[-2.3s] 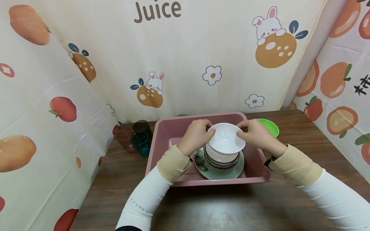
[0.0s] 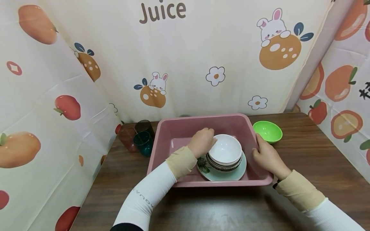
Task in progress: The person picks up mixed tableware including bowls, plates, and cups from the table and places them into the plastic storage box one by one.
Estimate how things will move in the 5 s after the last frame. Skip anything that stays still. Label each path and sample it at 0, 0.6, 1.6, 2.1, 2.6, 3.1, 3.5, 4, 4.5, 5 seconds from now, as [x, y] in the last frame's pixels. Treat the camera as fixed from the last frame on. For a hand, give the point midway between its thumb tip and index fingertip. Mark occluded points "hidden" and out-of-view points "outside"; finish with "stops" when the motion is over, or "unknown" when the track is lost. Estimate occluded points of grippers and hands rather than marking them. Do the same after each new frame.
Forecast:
green plastic bowl: [268, 132] [268, 132] [268, 132] [268, 132] [268, 132] [268, 132] [267, 130] [267, 131] [270, 129] [270, 120]
left hand: [214, 139] [198, 131] [157, 150] stops
right hand: [256, 140] [256, 141] [256, 140] [257, 140] [263, 132] [284, 122] [282, 128] [280, 136] [284, 133] [285, 119]

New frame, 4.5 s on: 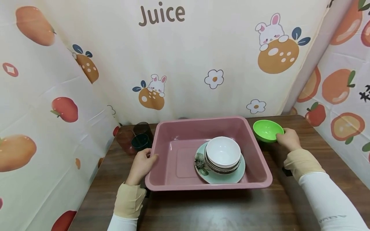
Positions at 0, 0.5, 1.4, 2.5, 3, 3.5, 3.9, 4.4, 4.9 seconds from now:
green plastic bowl: [268, 131] [268, 121] [247, 125] [230, 141] [227, 144] [225, 146] [225, 149] stops
left hand: [156, 155] [156, 155] [157, 154] [212, 132] [215, 135] [214, 137] [214, 140] stops
right hand: [281, 135] [282, 121] [260, 121] [242, 135] [237, 137] [251, 132] [254, 142] stops

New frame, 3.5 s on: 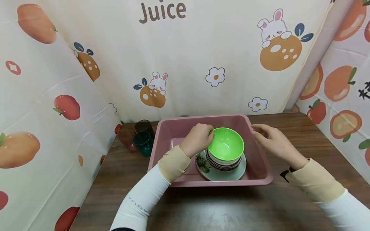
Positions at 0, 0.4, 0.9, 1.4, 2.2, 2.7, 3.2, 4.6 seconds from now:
left hand: [215, 135] [215, 138] [213, 140] [213, 141] [198, 123] [154, 122] [119, 133] [120, 136]
right hand: [252, 130] [255, 140] stops

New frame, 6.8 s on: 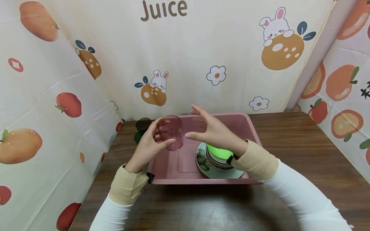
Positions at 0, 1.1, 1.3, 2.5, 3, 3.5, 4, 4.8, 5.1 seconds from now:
left hand: [169, 129] [154, 138] [151, 145] [156, 157] stops
right hand: [188, 120] [169, 125] [169, 122] [170, 130] [170, 129] [170, 129] [169, 121] [203, 109] [240, 121]

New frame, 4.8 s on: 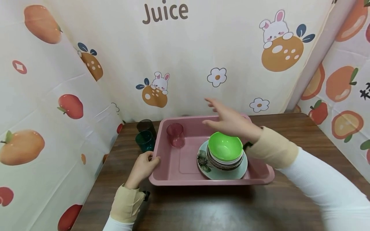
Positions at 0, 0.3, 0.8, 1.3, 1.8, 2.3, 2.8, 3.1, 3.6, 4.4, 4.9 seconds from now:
translucent teal cup: [145, 142] [145, 142] [145, 142] [145, 142] [145, 142] [146, 142] [145, 142] [144, 144] [140, 140] [154, 136] [168, 142]
left hand: [158, 158] [158, 158] [157, 159] [158, 157] [139, 140] [141, 137] [143, 138] [142, 139] [139, 133] [154, 129] [169, 134]
right hand: [204, 110] [241, 121] [259, 141] [256, 146] [257, 145] [257, 143] [258, 144] [258, 145] [258, 145] [252, 118] [204, 126]

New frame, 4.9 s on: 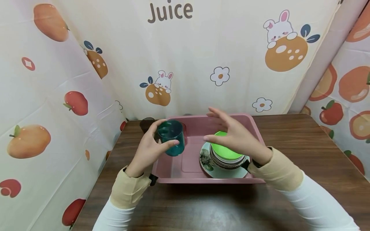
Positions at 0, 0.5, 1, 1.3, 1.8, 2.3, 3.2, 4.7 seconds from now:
translucent teal cup: [171, 137] [176, 140] [175, 140] [178, 142] [173, 149] [173, 149] [174, 147] [177, 147]
left hand: [172, 131] [177, 134] [175, 134] [163, 133] [161, 149] stops
right hand: [207, 123] [179, 134] [175, 136] [177, 140] [173, 147] [173, 146] [174, 144] [265, 137]

